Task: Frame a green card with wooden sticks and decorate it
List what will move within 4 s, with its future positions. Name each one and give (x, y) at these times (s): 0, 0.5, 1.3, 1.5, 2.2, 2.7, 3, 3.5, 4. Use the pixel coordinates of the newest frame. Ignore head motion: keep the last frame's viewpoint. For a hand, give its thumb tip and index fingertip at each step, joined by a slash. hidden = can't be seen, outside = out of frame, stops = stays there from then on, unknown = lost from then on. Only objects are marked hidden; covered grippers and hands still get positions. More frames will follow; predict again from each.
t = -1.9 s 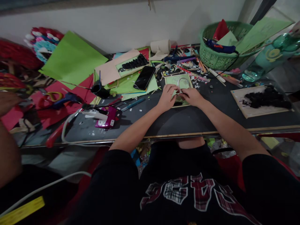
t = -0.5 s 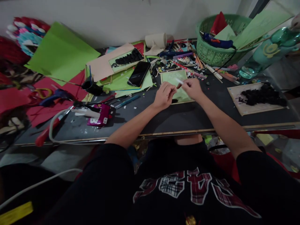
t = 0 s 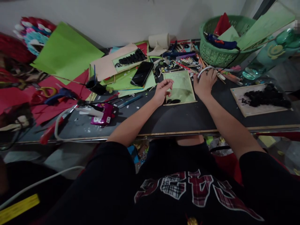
black smartphone: (142, 74) (142, 74) (142, 74) (142, 74) (144, 72) (149, 69) (152, 79) stops
thin roll of tape: (205, 72) (216, 70) stops
left hand: (172, 82)/(173, 84) (169, 78)/(173, 88) (171, 80)/(181, 85) (171, 81)/(180, 86) (150, 75)/(140, 69) (157, 72)/(144, 65) (161, 77)/(146, 74) (139, 78)/(147, 79) (156, 71)/(155, 66)
right hand: (196, 74)/(200, 72) (201, 79)/(205, 77) (180, 81)/(181, 82) (180, 83)/(181, 84) (182, 81)/(183, 83) (182, 85)/(181, 85) stops

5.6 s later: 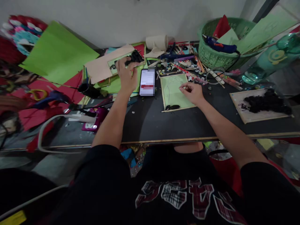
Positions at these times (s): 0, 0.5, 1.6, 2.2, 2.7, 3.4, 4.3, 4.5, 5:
left hand: (135, 64)/(137, 64) (141, 75)/(145, 75) (139, 77)/(142, 76) (140, 75)/(143, 77) (143, 78)/(143, 74) (143, 79)/(144, 76) (143, 80)/(141, 74) (144, 82)/(146, 79) (149, 85)/(151, 79)

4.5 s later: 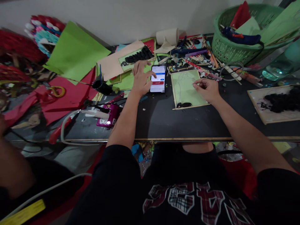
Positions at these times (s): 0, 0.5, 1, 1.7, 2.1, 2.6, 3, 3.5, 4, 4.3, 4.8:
black smartphone: (158, 79) (158, 79) (159, 77) (153, 75) stops
thin pink stick: hidden hidden hidden hidden hidden (199, 45) (188, 36) hidden hidden hidden hidden
left hand: (155, 79)/(156, 76) (160, 82)/(162, 76) (169, 84)/(152, 66) (162, 79)/(146, 64) (187, 97)/(189, 96) (188, 100)/(189, 100) (188, 100)/(190, 100) (188, 100)/(190, 99) (158, 73)/(153, 66) (160, 75)/(146, 72) (162, 75)/(147, 72)
right hand: (193, 86)/(193, 85) (193, 86)/(193, 85) (195, 86)/(194, 86) (197, 79)/(196, 81) (194, 66)/(194, 63) (199, 61)/(197, 52) (206, 40)/(201, 31) (202, 51)/(203, 42) (200, 82)/(198, 79) (198, 84)/(196, 81) (197, 85)/(194, 79)

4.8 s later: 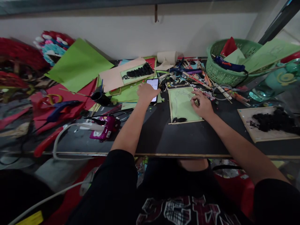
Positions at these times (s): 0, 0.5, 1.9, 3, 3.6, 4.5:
small black decorative piece: (196, 103) (197, 102) (184, 102) (187, 99) (185, 100) (185, 101)
left hand: (160, 89)/(146, 86) (160, 85)/(152, 81) (184, 103)/(181, 100) (161, 88)/(154, 81) (184, 103)/(186, 98) (185, 100)/(185, 100)
right hand: (192, 101)/(189, 95) (192, 101)/(190, 95) (185, 103)/(189, 93) (187, 100)/(193, 91) (187, 101)/(189, 93) (186, 102)/(185, 103)

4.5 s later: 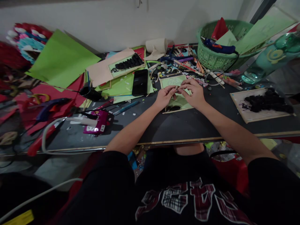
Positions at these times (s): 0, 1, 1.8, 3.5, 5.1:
left hand: (178, 88)/(179, 89) (179, 88)/(180, 90) (178, 88)/(180, 90) (178, 93)/(175, 88) (159, 76)/(159, 86)
right hand: (178, 90)/(178, 91) (180, 87)/(180, 89) (178, 90)/(176, 84) (176, 91)/(177, 85) (196, 78)/(195, 67)

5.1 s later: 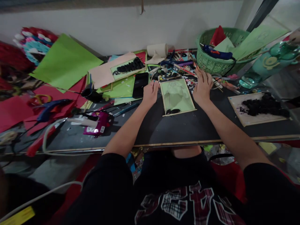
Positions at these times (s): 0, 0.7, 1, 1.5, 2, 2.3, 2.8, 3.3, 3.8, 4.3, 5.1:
small black decorative piece: hidden (163, 86) (174, 92) (176, 93) (177, 95) (175, 97) (176, 96) (174, 95) stops
left hand: (159, 80)/(159, 89) (169, 85)/(166, 84) (177, 96)/(177, 87) (176, 98)/(177, 90) (177, 98)/(180, 91) (177, 100)/(179, 94) (178, 100)/(178, 95) (175, 97)/(173, 95) stops
right hand: (194, 82)/(194, 71) (181, 87)/(181, 85) (178, 92)/(177, 92) (176, 93)/(177, 93) (178, 92)/(175, 86) (175, 96)/(172, 92) (178, 91)/(179, 84) (174, 97)/(176, 88) stops

